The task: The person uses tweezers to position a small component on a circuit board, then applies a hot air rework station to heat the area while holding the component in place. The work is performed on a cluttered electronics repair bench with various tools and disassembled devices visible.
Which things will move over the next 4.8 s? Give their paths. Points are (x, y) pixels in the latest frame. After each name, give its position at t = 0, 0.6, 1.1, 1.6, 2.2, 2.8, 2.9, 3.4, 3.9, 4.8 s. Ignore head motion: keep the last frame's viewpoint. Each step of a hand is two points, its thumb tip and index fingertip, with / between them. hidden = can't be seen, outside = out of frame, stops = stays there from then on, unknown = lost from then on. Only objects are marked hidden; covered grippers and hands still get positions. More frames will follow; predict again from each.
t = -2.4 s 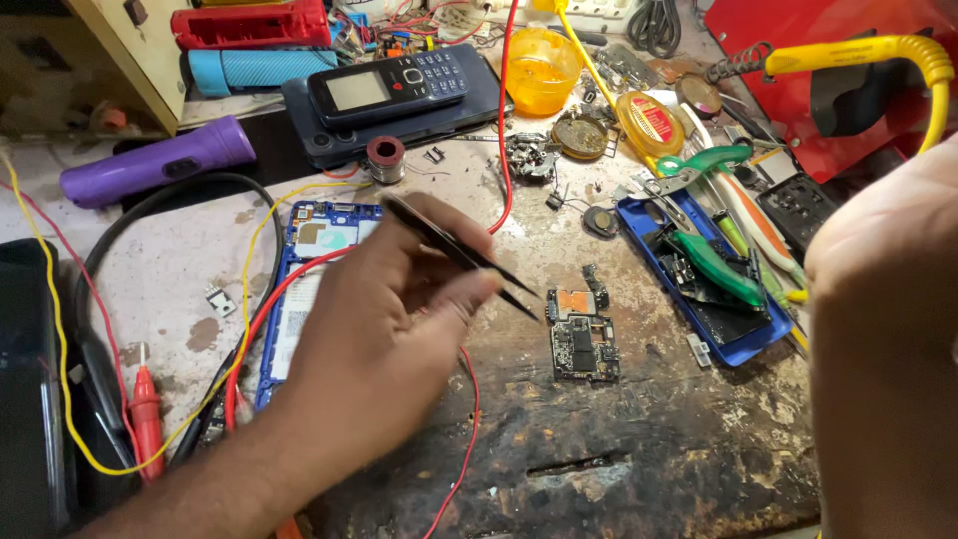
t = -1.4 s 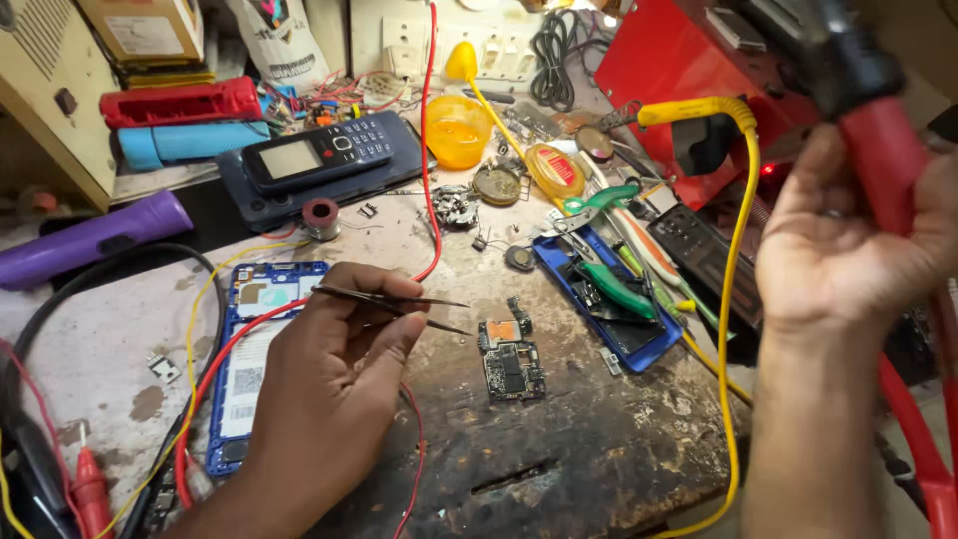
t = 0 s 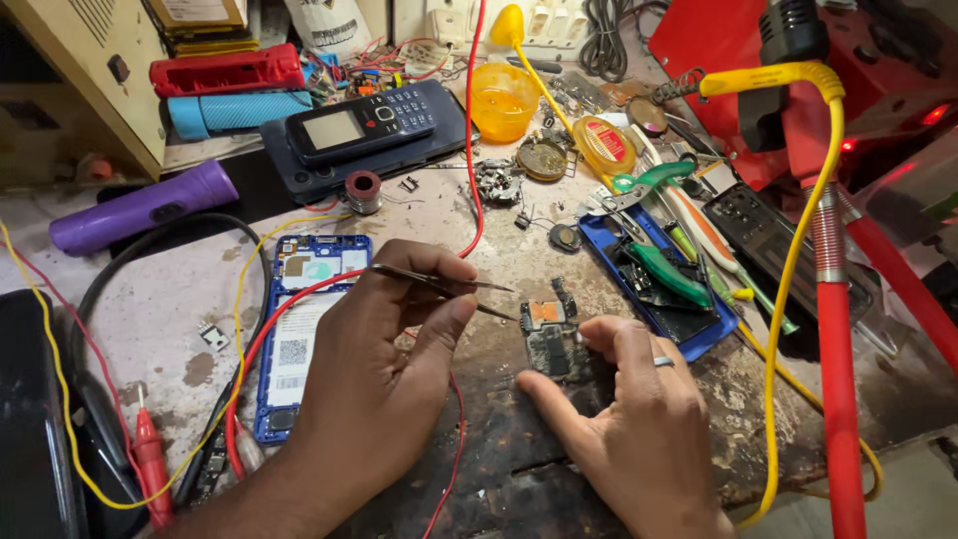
black tweezers: (442, 286) (453, 300) (452, 307) (419, 292) (409, 292) (403, 288) (406, 288) (426, 293) (408, 288) (430, 296)
phone circuit board with copper patch: (552, 338) (549, 345) (553, 343) (554, 340) (555, 347) (560, 365) (565, 364) (560, 358) (729, 333) (552, 376)
left hand: (465, 308)/(461, 283) (458, 327)/(467, 289) (471, 324)/(471, 293) (450, 303)/(448, 270) (447, 299)/(439, 267) (440, 295)/(434, 261) (441, 296)/(433, 262) (453, 306)/(442, 272) (450, 299)/(441, 264) (453, 313)/(456, 269)
right hand: (531, 382)/(595, 329) (569, 399)/(612, 324) (632, 386)/(638, 351) (570, 408)/(601, 334) (716, 410)/(699, 407) (584, 423)/(618, 362) (579, 428)/(619, 371) (563, 422)/(615, 358) (807, 372)/(696, 338) (585, 408)/(621, 363)

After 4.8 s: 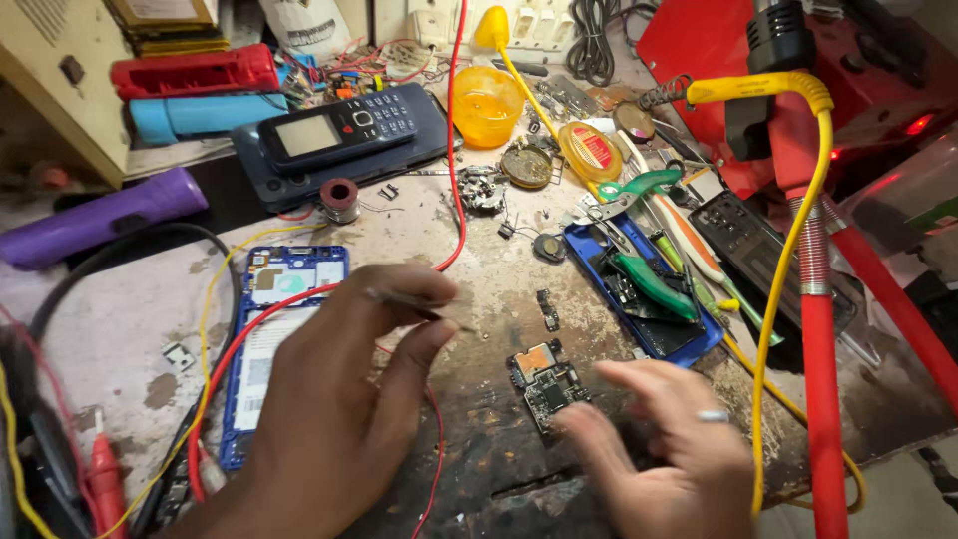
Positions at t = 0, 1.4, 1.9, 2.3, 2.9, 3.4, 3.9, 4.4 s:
black tweezers: (419, 307) (596, 363) stops
phone circuit board with copper patch: (548, 385) (548, 385) (548, 385) (548, 385) (548, 385) (548, 385) (501, 391) (506, 396)
thin yellow wire: (150, 487) (150, 487) (184, 450) (171, 438) (57, 452) (75, 491) (68, 490) (59, 495)
thin red wire: (440, 449) (440, 449) (426, 481) (420, 480) (521, 490) (507, 490) (499, 490) (512, 492)
left hand: (446, 332)/(449, 288) (16, 264)/(41, 234) (239, 343)/(201, 307) (289, 236)/(266, 209) (435, 330)/(449, 313) (480, 366)/(489, 343) (461, 369)/(464, 364) (452, 380)/(468, 375)
right hand: (578, 420)/(613, 373) (501, 485)/(464, 454) (386, 421)/(391, 368) (380, 408)/(352, 364) (591, 418)/(581, 383) (534, 438)/(588, 382) (544, 420)/(562, 362) (565, 408)/(572, 373)

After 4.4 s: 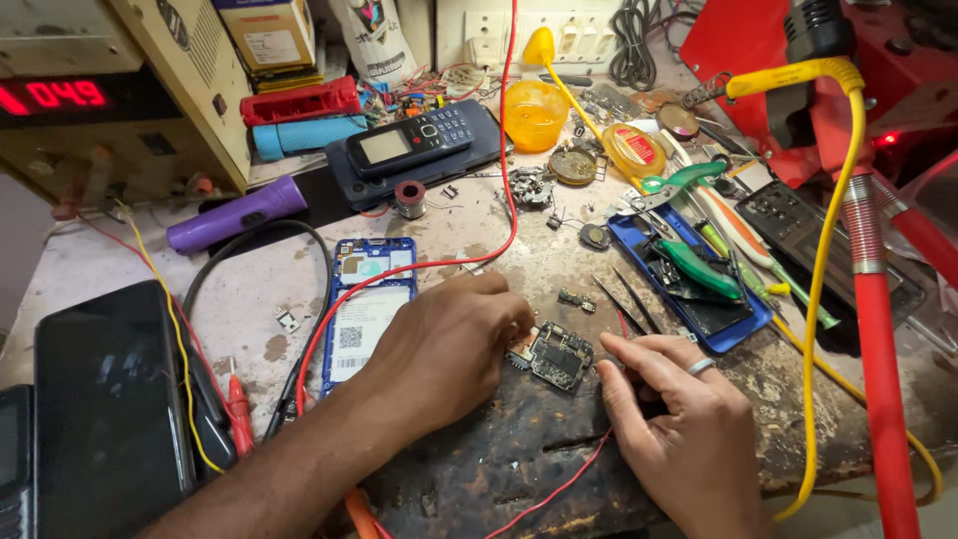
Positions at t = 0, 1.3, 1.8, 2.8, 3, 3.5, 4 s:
phone circuit board with copper patch: (552, 356) (569, 336) stops
thin yellow wire: (193, 427) (171, 441) (182, 431) (193, 411) (201, 410) (216, 408) (211, 406)
thin red wire: (569, 482) (584, 503) (606, 511) (582, 509) (588, 514) (593, 517) (599, 511)
left hand: (502, 339)/(517, 335) (502, 310)/(520, 275) (553, 382)/(551, 336) (543, 365)/(554, 349) (558, 380)/(567, 359) (552, 382)/(555, 366) (562, 377)/(566, 368)
right hand: (609, 368)/(615, 335) (589, 394)/(586, 377) (598, 377)/(588, 368) (590, 379)/(595, 356) (594, 375)/(599, 364) (590, 383)/(603, 363) (605, 378)/(599, 373)

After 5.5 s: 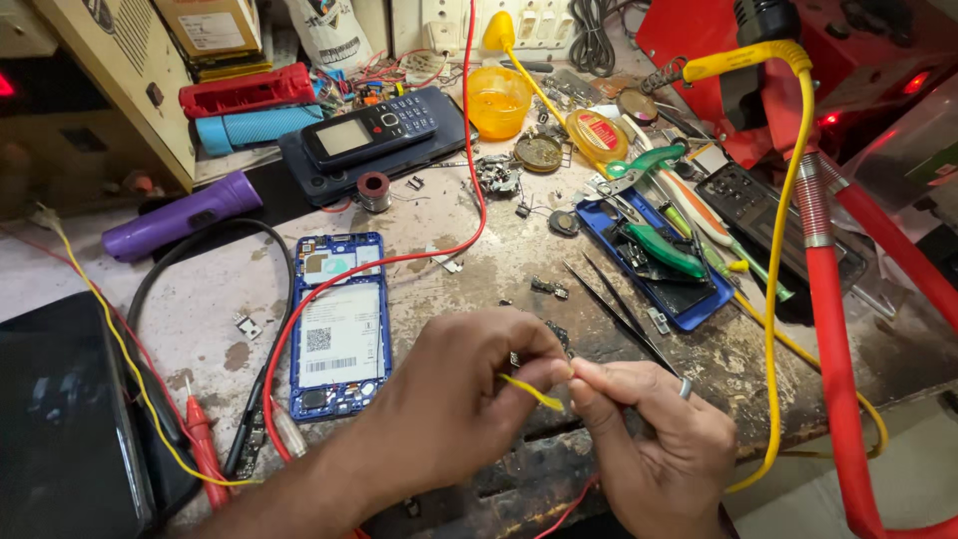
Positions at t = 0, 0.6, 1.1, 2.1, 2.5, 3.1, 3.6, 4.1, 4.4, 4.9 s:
phone circuit board with copper patch: (554, 335) (554, 335) (554, 335) (554, 335) (554, 335) (554, 335) (554, 335) (554, 335) (526, 344) (526, 334)
thin yellow wire: (165, 439) (161, 450) (162, 440) (161, 441) (158, 442) (146, 456) (150, 459) (146, 450) (142, 457) (135, 466)
thin red wire: (573, 503) (572, 500) (577, 500) (567, 494) (566, 497) (561, 495) (557, 493) (547, 500) (545, 513) (546, 509)
left hand: (561, 371)/(553, 366) (555, 365)/(532, 388) (529, 413)/(537, 390) (530, 404)/(540, 381) (537, 411)/(527, 396) (532, 347)/(526, 337) (538, 376)/(524, 376) (469, 326)/(488, 289) (456, 346)/(501, 306) (470, 370)/(490, 291)
right hand: (581, 383)/(585, 363) (577, 385)/(579, 365) (580, 389)/(571, 376) (578, 389)/(573, 372) (572, 392)/(569, 377) (575, 380)/(565, 384) (564, 384)/(560, 367) (554, 377)/(561, 366) (532, 389)/(541, 378) (547, 382)/(557, 374)

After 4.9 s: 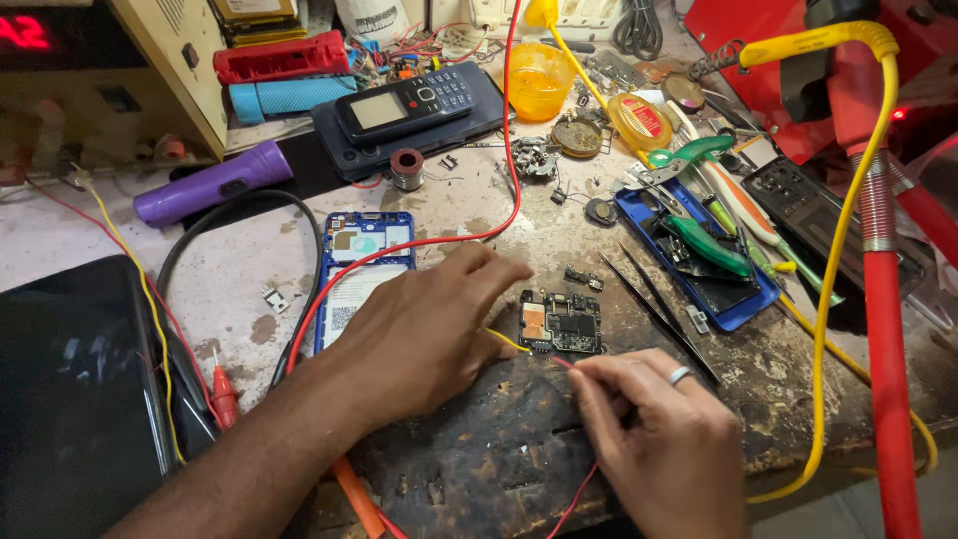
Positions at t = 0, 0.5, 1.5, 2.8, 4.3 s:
left hand: (501, 353)/(526, 273) (502, 351)/(519, 277) (504, 351)/(525, 282) (503, 347)/(520, 286) (511, 349)/(519, 292)
right hand: (580, 371)/(592, 364) (579, 373)/(586, 363) (573, 367)/(576, 354) stops

